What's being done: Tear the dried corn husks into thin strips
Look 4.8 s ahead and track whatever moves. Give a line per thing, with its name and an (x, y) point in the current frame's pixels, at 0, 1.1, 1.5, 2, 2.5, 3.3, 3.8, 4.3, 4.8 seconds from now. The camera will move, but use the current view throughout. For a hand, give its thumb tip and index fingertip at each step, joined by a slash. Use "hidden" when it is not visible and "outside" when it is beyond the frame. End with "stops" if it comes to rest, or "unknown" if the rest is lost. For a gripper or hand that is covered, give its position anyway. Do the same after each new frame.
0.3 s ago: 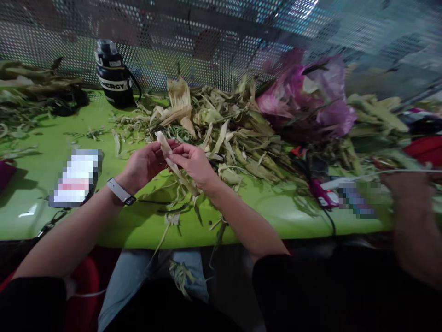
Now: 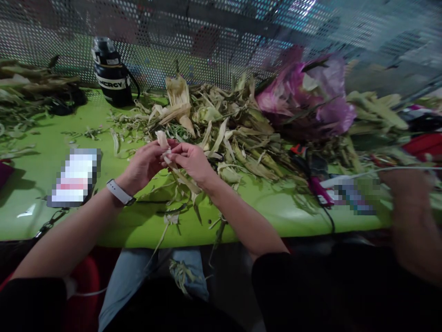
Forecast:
pale corn husk bundle with green stem: (169, 160) (121, 131) (135, 144) (145, 149) (171, 182) (168, 171) (167, 158) (166, 157) (140, 140)
single pale corn husk strip: (195, 196) (195, 196) (195, 196) (194, 179) (190, 144) (178, 168) (165, 155) hidden hidden
left hand: (167, 146)/(175, 144) (108, 103)/(112, 102) (139, 115)/(139, 118) (150, 125)/(151, 128) (185, 168)/(186, 167) (174, 147)/(171, 151) (167, 147)/(170, 149) (172, 147)/(172, 149) (131, 108)/(136, 114)
right hand: (163, 156)/(171, 156) (170, 176)/(174, 178) (198, 171)/(210, 173) (189, 167)/(191, 167) (180, 135)/(186, 142) (166, 148)/(171, 154) (164, 150)/(170, 156) (165, 151)/(171, 155) (152, 174)/(157, 172)

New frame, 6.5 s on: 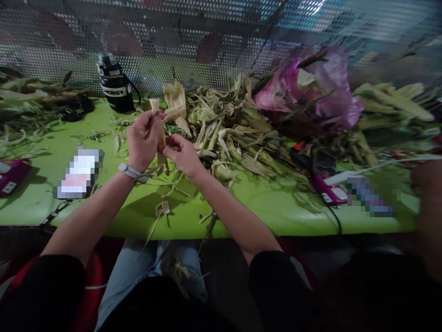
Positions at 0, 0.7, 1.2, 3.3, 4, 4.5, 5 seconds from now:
pale corn husk bundle with green stem: (160, 134) (156, 135) (156, 137) (153, 136) (149, 148) (153, 149) (151, 142)
left hand: (162, 117)/(164, 116) (154, 118)/(159, 114) (153, 119)/(157, 118) (151, 115)/(153, 120) (159, 125)/(160, 134) (158, 130)/(162, 134) (147, 120)/(151, 123)
right hand: (156, 146)/(161, 147) (160, 156)/(156, 158) (163, 154)/(163, 158) (160, 155)/(159, 151) (154, 160)/(154, 156) (154, 151)/(159, 163) (154, 163)/(157, 161)

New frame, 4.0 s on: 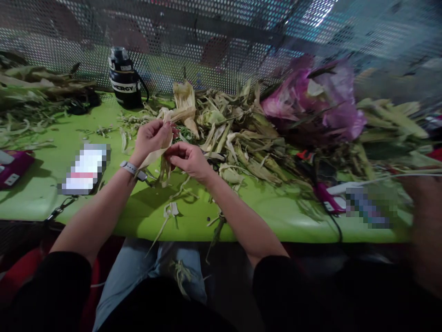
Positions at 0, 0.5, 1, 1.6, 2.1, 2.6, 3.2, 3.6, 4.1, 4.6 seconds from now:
pale corn husk bundle with green stem: (162, 146) (166, 147) (163, 140) (164, 140) (163, 138) (158, 140) (157, 137) (155, 136) (171, 132) (189, 126)
left hand: (175, 123)/(174, 132) (173, 129)/(175, 133) (162, 117)/(166, 121) (167, 117)/(169, 124) (164, 117)/(167, 117) (155, 112)/(160, 115) (152, 112)/(159, 116) (150, 111)/(155, 115) unknown
right hand: (167, 159)/(166, 155) (168, 150)/(171, 162) (165, 162)/(168, 160) (160, 165)/(165, 158) (165, 164)/(168, 163) (159, 163)/(162, 163) (160, 163)/(169, 163) (159, 162)/(162, 155) (164, 150)/(171, 154) (177, 139)/(181, 142)

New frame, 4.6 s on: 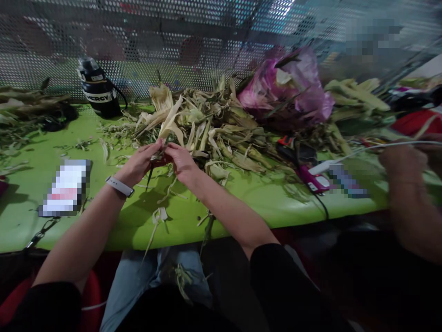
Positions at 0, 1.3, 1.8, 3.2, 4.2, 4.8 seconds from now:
pale corn husk bundle with green stem: (166, 131) (171, 131) (164, 140) (156, 144) (155, 141) (151, 139)
right hand: (156, 145)/(161, 148) (163, 141)/(165, 140) (154, 149)/(158, 151) (152, 152)/(155, 151) (150, 154)/(151, 151) (149, 150)/(141, 146)

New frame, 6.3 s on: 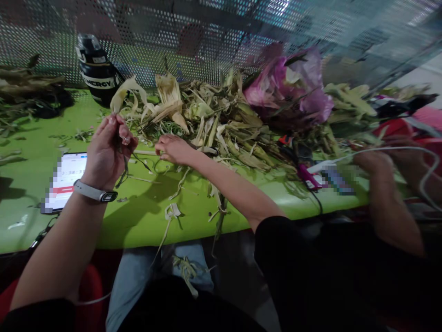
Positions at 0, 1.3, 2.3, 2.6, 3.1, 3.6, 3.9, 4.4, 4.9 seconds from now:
pale corn husk bundle with green stem: (119, 103) (153, 131) (167, 142) (169, 142) (177, 155) (174, 151) (159, 130) (171, 134) (194, 170)
left hand: (117, 118)/(119, 122) (153, 138)/(152, 146) (160, 148)/(164, 152) (164, 151)/(167, 156) (171, 162)/(174, 169) (167, 160)/(166, 167) (154, 143)/(152, 154) (158, 152)/(156, 164) (181, 178)/(174, 187)
right hand: (161, 157)/(157, 154) (186, 174)/(175, 172) (178, 139)/(182, 145) (182, 133)/(189, 140) (183, 133)/(189, 139) (183, 140)/(190, 142) (192, 142)/(194, 147) (208, 117)/(212, 123) (181, 107)/(187, 115)

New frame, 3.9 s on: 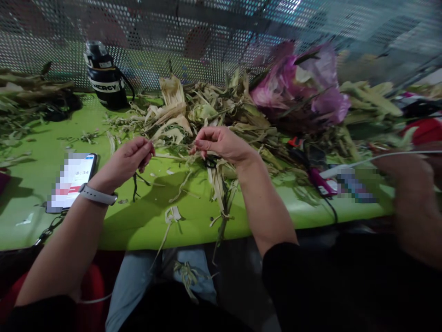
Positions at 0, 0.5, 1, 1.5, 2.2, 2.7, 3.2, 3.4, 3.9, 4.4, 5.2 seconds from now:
pale corn husk bundle with green stem: (160, 133) (171, 137) (193, 174) (158, 130) (164, 138) (184, 154) (176, 122) (153, 125) (151, 134) (157, 135) (169, 134)
left hand: (155, 146)/(152, 157) (158, 154)/(156, 166) (179, 182)/(172, 190) (151, 137)/(149, 146) (161, 150)/(159, 158) (169, 165)/(169, 172) (158, 138)/(155, 148) (145, 131)/(143, 139) (146, 138)/(147, 143) (156, 140)/(153, 147) (164, 146)/(158, 153)
right hand: (192, 145)/(195, 150) (208, 119)/(213, 125) (181, 109)/(187, 118) (153, 163)/(160, 166) (162, 145)/(173, 154) (195, 120)/(203, 128) (166, 158)/(172, 157) (163, 163)/(167, 162) (172, 166)/(173, 165) (169, 153)/(163, 144) (164, 160)/(160, 147)

